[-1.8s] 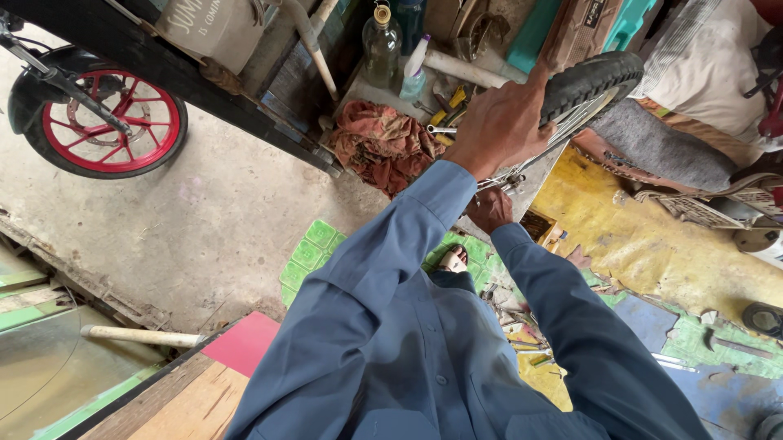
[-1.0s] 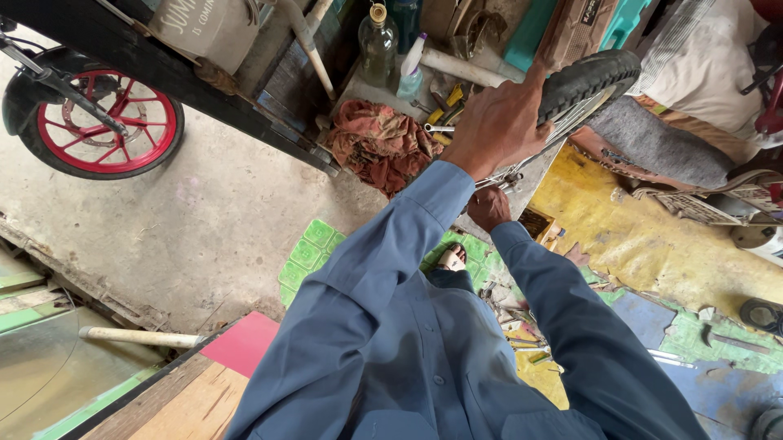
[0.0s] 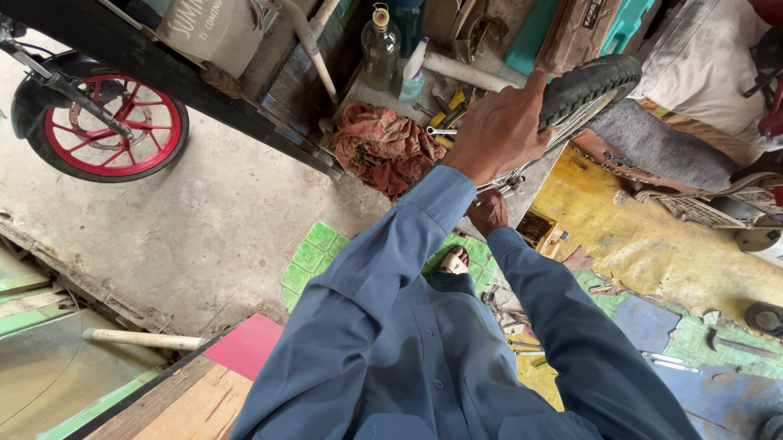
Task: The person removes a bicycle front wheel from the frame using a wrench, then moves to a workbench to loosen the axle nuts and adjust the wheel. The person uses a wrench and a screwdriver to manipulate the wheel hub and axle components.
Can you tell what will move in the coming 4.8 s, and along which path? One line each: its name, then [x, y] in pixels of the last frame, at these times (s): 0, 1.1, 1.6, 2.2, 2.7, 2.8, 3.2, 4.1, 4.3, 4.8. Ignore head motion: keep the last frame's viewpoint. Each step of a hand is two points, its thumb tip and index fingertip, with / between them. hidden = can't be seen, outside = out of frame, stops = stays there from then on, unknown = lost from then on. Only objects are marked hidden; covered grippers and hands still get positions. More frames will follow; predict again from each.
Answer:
right hand: [461, 197]/[467, 201] [460, 197]/[465, 195] [451, 198]/[463, 188] [455, 197]/[462, 195] [460, 199]/[467, 195] [463, 199]/[470, 194] [466, 198]/[480, 189] [469, 186]/[471, 183] [467, 186]/[469, 181] [462, 185]/[466, 188]

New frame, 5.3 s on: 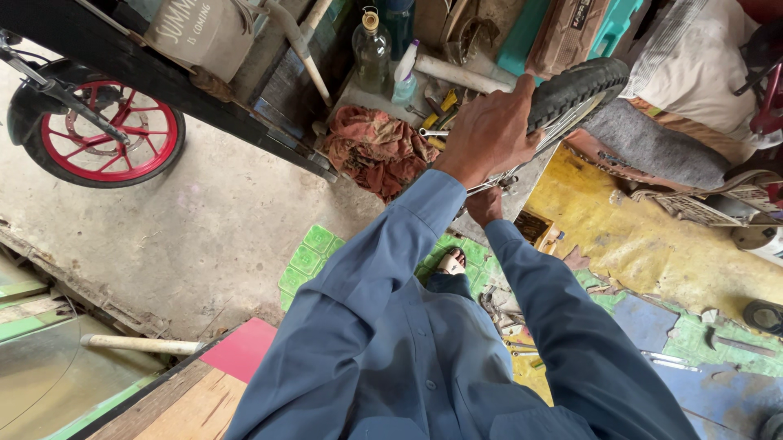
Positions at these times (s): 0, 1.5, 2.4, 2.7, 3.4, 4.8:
spoked bicycle wheel with black tire: [530, 141] [509, 117] [483, 152] [481, 169] [489, 173] [486, 163]
left hand: [540, 132]/[524, 90] [492, 154]/[472, 96] [466, 180]/[450, 136] [478, 172]/[462, 136] [501, 155]/[477, 114] [515, 125]/[499, 80]
right hand: [460, 181]/[462, 182] [452, 196]/[452, 189] [500, 203]/[499, 199] [516, 241]/[511, 241] [512, 274]/[506, 275] [511, 257]/[510, 249]

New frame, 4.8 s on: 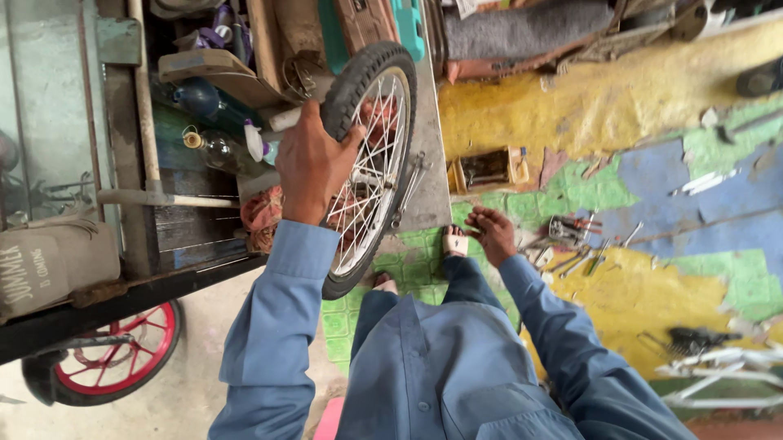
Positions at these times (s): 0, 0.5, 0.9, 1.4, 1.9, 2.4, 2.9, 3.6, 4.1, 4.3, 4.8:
spoked bicycle wheel with black tire: [365, 174] [333, 180] [335, 177] [335, 188] [344, 163] [353, 145] [357, 154] [355, 163] [367, 149] [363, 164] [373, 230]
left hand: [360, 129]/[319, 104] [323, 130]/[278, 101] [320, 127]/[285, 109] [324, 149]/[287, 130] [324, 145]/[294, 136] [338, 139]/[303, 120] [345, 142]/[304, 116] [346, 142]/[313, 126] [372, 155]/[336, 138] [358, 203]/[321, 173] [373, 322]/[349, 301]
right hand: [479, 213]/[474, 206] [470, 281]/[469, 275] [467, 298]/[466, 291] [432, 212]/[429, 208] [423, 104]/[422, 101] [411, 80]/[414, 69] [427, 139]/[427, 134] [412, 214]/[406, 192] [416, 221]/[404, 194] [427, 179]/[419, 166] [374, 93]/[364, 89]

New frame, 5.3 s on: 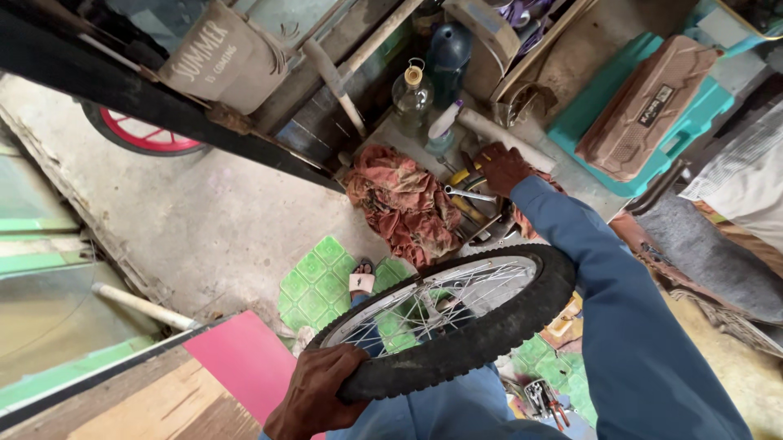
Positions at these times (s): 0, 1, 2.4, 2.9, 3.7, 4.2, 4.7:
spoked bicycle wheel with black tire: [438, 315] [471, 275] [483, 254] [490, 258] [484, 259] [486, 260] [493, 260]
yellow utility knife: [462, 175] [629, 209] [519, 341] [513, 304] [515, 305] [521, 303] [535, 297]
left hand: [369, 393]/[365, 366] [409, 314]/[397, 280] [519, 225]/[509, 185] [520, 228]/[510, 188] [515, 230]/[507, 191] [515, 231]/[509, 188] [520, 240]/[523, 184]
right hand: [491, 175]/[475, 159] [619, 222]/[616, 214] [503, 345]/[495, 330] [501, 308]/[510, 296] [510, 308]/[522, 293] [530, 303]/[527, 288] [552, 298]/[541, 270]

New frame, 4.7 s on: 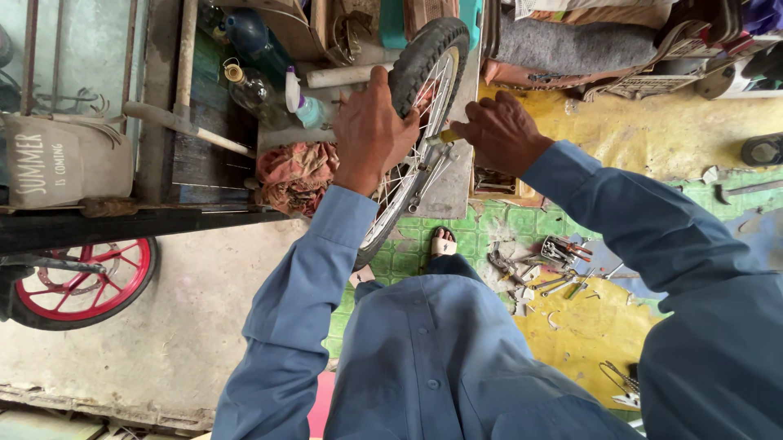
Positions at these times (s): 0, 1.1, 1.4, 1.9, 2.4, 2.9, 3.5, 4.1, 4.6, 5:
spoked bicycle wheel with black tire: [407, 141] [408, 137] [408, 138] [404, 139] [414, 139] [398, 145] [425, 129] [415, 140] [409, 134] [400, 134]
yellow utility knife: [448, 136] [483, 146] [445, 201] [436, 192] [435, 190] [431, 182] [437, 193] [435, 203] [424, 181] [423, 187]
left hand: [414, 111]/[379, 66] [408, 103]/[378, 70] [411, 132]/[383, 68] [395, 105]/[368, 71] [415, 112]/[386, 64] [403, 124]/[374, 82] [422, 121]/[396, 76] [416, 119]/[390, 74] [413, 104]/[384, 52] [393, 95]/[371, 50]
right hand: [475, 139]/[452, 126] [497, 168]/[492, 154] [453, 208]/[453, 204] [431, 194]/[422, 179] [430, 192]/[420, 179] [424, 189]/[414, 177] [435, 197]/[429, 187] [436, 210]/[431, 198] [425, 185]/[416, 174] [424, 192]/[414, 180]

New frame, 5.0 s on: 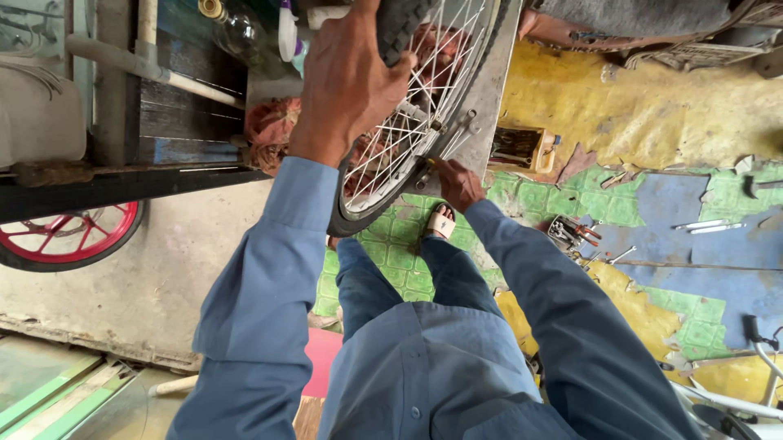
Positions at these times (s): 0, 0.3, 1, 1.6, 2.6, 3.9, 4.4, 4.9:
spoked bicycle wheel with black tire: [414, 108] [411, 106] [422, 97] [447, 91] [443, 85] [415, 108] stops
yellow utility knife: [433, 163] [441, 152] [439, 152] hidden [434, 166] [442, 165] [451, 160] [453, 141]
left hand: [410, 56]/outside [410, 50]/outside [429, 67]/outside [455, 95]/[424, 17] [450, 91]/[427, 37] [422, 72]/[389, 6] stops
right hand: [435, 169]/[424, 154] [438, 162]/[427, 149] [433, 157]/[428, 150] [435, 160]/[429, 150] [435, 168]/[430, 157] [445, 172]/[441, 159] [452, 165]/[451, 151] [456, 144]/[455, 136]

